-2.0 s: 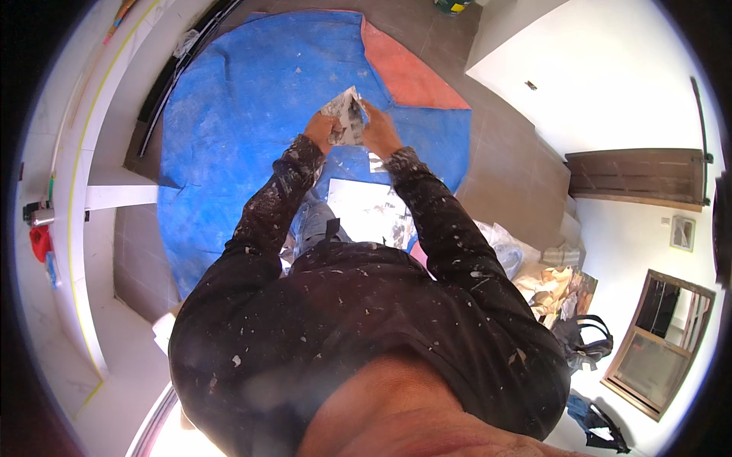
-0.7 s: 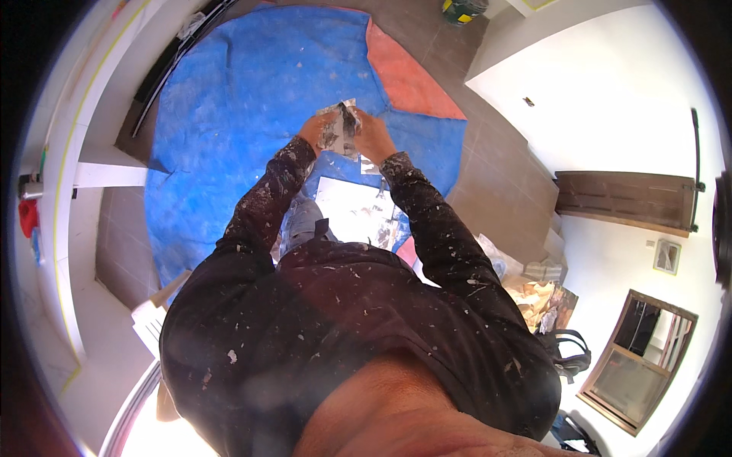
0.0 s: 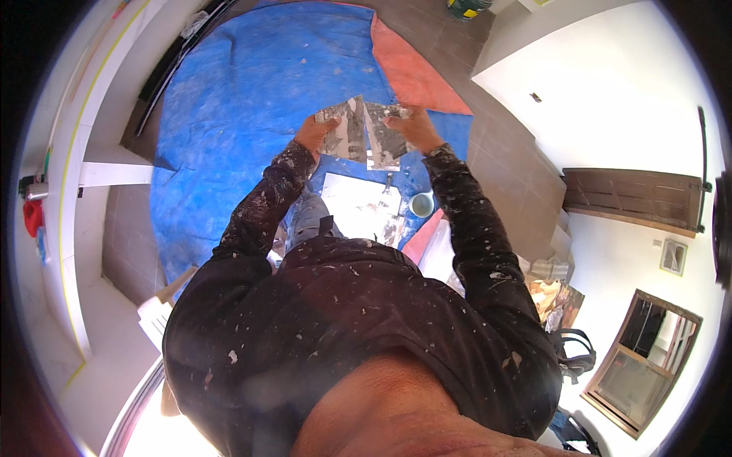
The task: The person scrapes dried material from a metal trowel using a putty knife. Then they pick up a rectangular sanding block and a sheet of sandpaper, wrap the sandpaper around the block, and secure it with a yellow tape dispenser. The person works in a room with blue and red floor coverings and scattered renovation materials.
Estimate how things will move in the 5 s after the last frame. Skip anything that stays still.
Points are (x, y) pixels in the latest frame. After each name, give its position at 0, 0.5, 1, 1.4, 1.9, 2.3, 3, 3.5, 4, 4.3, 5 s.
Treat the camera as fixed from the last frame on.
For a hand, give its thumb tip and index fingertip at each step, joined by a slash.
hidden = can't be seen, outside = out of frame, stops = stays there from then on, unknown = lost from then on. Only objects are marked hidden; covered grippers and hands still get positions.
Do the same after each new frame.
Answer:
wide metal putty knife with plaster stains: (344, 128) (348, 121) (337, 120) (349, 112) (347, 110) (364, 131) (369, 145) (382, 98) (397, 94) (400, 103) (404, 122)
wide metal putty knife with plaster stains: (384, 134) (364, 130) (361, 125) (360, 103) (401, 110) (392, 147) (414, 146) (415, 133) (430, 132) (428, 142) (430, 149)
left hand: (344, 116)/(341, 115) (347, 114)/(351, 110) (336, 114)/(342, 111) (355, 114)/(359, 111) (349, 113)/(349, 104) (375, 121)/(374, 121) (391, 122)/(384, 121) (394, 122)/(393, 109) (414, 123)/(414, 110) (409, 129)/(411, 115) (407, 137)/(417, 120)
right hand: (389, 116)/(390, 112) (374, 144)/(365, 118) (367, 146)/(361, 119) (362, 130)/(362, 107) (394, 110)/(397, 98) (397, 133)/(396, 126) (424, 125)/(421, 113) (428, 131)/(424, 123) (438, 129)/(435, 119) (434, 130)/(431, 121) (432, 135)/(430, 122)

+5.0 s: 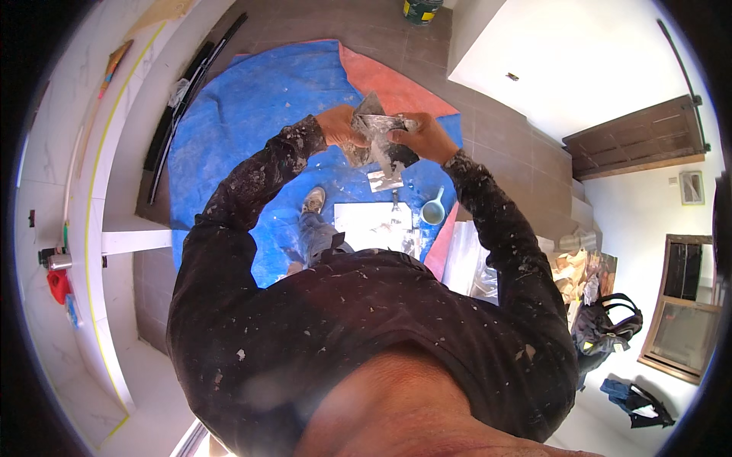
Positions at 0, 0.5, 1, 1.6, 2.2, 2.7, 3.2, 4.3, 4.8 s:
wide metal putty knife with plaster stains: (364, 128) (354, 94) (355, 103) (341, 92) (372, 95) (371, 93) (376, 98) (342, 118) (341, 117)
wide metal putty knife with plaster stains: (393, 145) (388, 120) (388, 129) (389, 125) (387, 137) (390, 135) (388, 138) (364, 132) (356, 140)
left hand: (368, 139)/(377, 123) (365, 111)/(361, 104) (367, 124)/(367, 115) (365, 118)/(359, 102) (372, 133)/(376, 115) (375, 129)/(378, 110) (372, 123)/(373, 121) (337, 128)/(336, 116) (333, 136)/(354, 138)
right hand: (391, 132)/(387, 122) (393, 118)/(395, 101) (388, 121)/(386, 108) (396, 122)/(397, 109) (393, 133)/(391, 114) (395, 132)/(393, 114) (396, 130)/(392, 113) (370, 149)/(366, 128) (363, 165)/(344, 143)

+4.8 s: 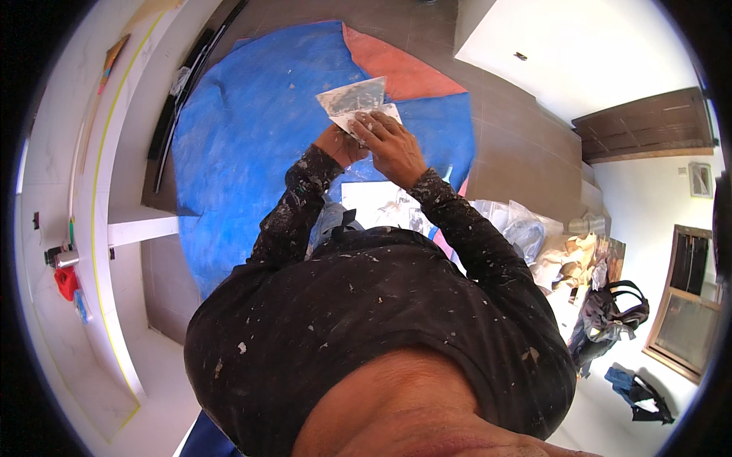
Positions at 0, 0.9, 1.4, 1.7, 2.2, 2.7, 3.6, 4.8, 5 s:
wide metal putty knife with plaster stains: (350, 97) (346, 118) (337, 122) (326, 121) (332, 122) (334, 119) (342, 117) (329, 108) (325, 107)
wide metal putty knife with plaster stains: (366, 120) (345, 103) (361, 100) (376, 101) (341, 103) (357, 114) (348, 104) (357, 109) (353, 119)
left hand: (342, 116)/(364, 118) (360, 130)/(360, 128) (337, 128)/(337, 121) (327, 119)/(324, 115) (342, 129)/(343, 117) (341, 126)/(342, 116) (332, 114)/(342, 101) (335, 112)/(339, 103) (336, 122)/(339, 111)
right hand: (374, 145)/(353, 124) (356, 122)/(345, 102) (364, 109)/(361, 94) (377, 97)/(380, 93) (347, 127)/(336, 107) (365, 123)/(359, 111) (355, 141)/(352, 114) (381, 130)/(370, 108) (379, 143)/(363, 119)

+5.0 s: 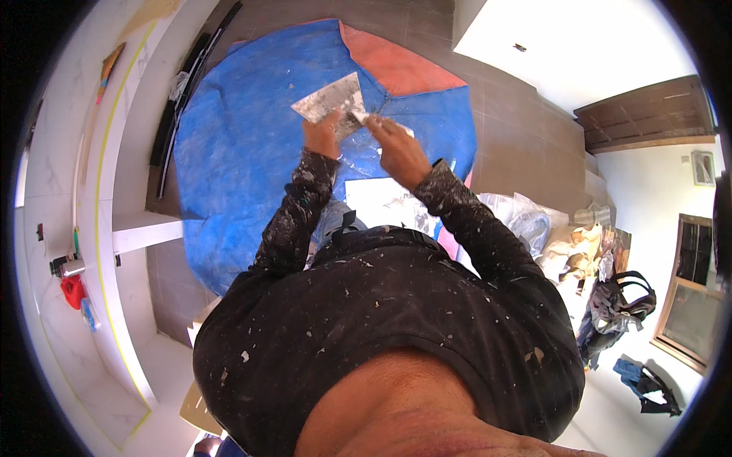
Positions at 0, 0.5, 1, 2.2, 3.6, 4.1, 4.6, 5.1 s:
wide metal putty knife with plaster stains: (332, 105) (339, 109) (350, 124) (347, 108) (367, 113) (374, 122) (385, 129) (356, 115)
wide metal putty knife with plaster stains: (360, 117) (386, 129) (396, 123) (385, 126) (436, 148) (418, 146) (413, 139) (405, 132)
left hand: (343, 120)/(346, 109) (307, 115)/(343, 104) (368, 119)/(365, 119) (368, 115)/(363, 104) (361, 98)/(367, 90) (370, 105)/(385, 98) (374, 124)/(401, 118) (368, 127)/(383, 122)
right hand: (387, 140)/(370, 116) (395, 110)/(387, 108) (404, 116)/(403, 110) (390, 118)/(391, 108) (443, 136)/(427, 126) (418, 142)/(413, 132) (395, 141)/(397, 117) (417, 165)/(414, 141)

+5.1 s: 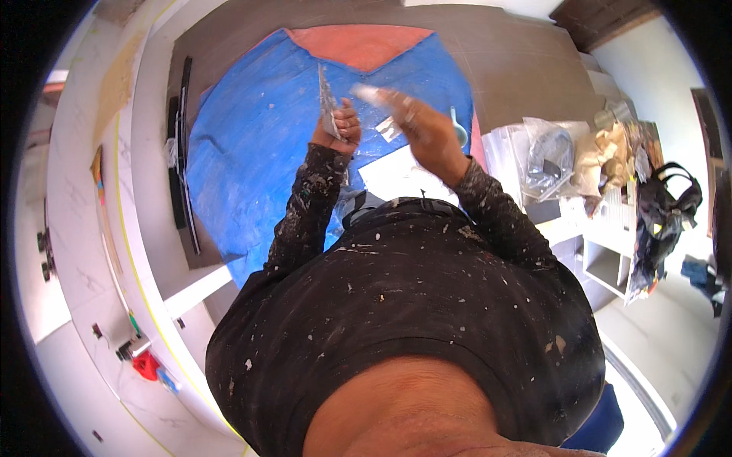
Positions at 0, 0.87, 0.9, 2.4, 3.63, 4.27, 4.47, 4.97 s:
wide metal putty knife with plaster stains: (328, 103) (294, 150) (297, 152) (395, 186) hidden (239, 91) (303, 53) outside
wide metal putty knife with plaster stains: (368, 95) (308, 160) (326, 146) (491, 199) hidden hidden (434, 152) outside
black sandpaper sheet with tan backing: hidden hidden hidden (529, 216) (368, 104) (263, 45) (342, 20) outside
left hand: (343, 108)/(356, 98) (277, 128)/(293, 128) (271, 128)/(286, 127) (381, 174)/(385, 180) (358, 87)/(367, 107) (269, 59)/(271, 76) (324, 30)/(304, 46) outside
right hand: (396, 120)/(379, 99) (360, 145)/(352, 137) (363, 149)/(355, 142) (508, 221)/(505, 225) (487, 281)/(488, 282) (452, 236)/(453, 235) (433, 179)/(434, 168) outside

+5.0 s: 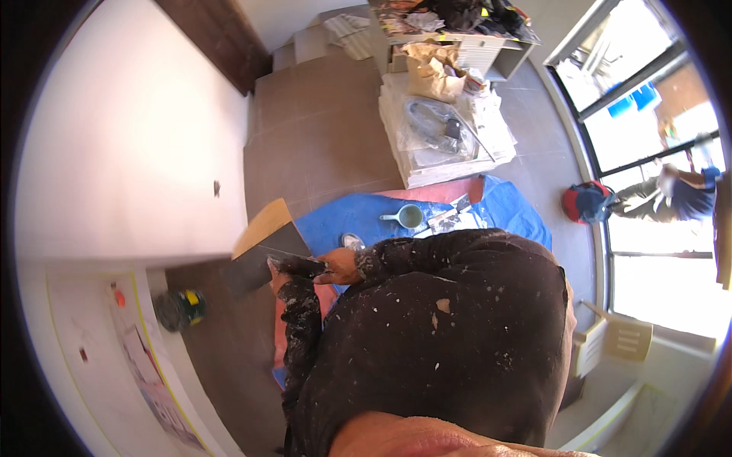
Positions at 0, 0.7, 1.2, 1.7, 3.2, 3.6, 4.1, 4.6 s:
wide metal putty knife with plaster stains: (297, 266) (298, 86) (383, 65) (312, 3) outside outside (296, 11) (261, 82)
wide metal putty knife with plaster stains: (295, 257) (298, 86) (383, 65) (312, 3) outside outside (296, 11) (261, 82)
black sandpaper sheet with tan backing: (265, 249) (209, 109) (263, 50) outside outside outside (329, 4) (305, 72)
left hand: (286, 257)/(276, 255) (202, 115)/(199, 107) (238, 49)/(249, 45) outside outside outside (342, 1)/(345, 3) (325, 62)/(327, 64)
right hand: (314, 285)/(308, 270) (302, 93)/(307, 94) (381, 57)/(372, 52) outside outside outside (320, 9)/(325, 11) (287, 88)/(292, 92)

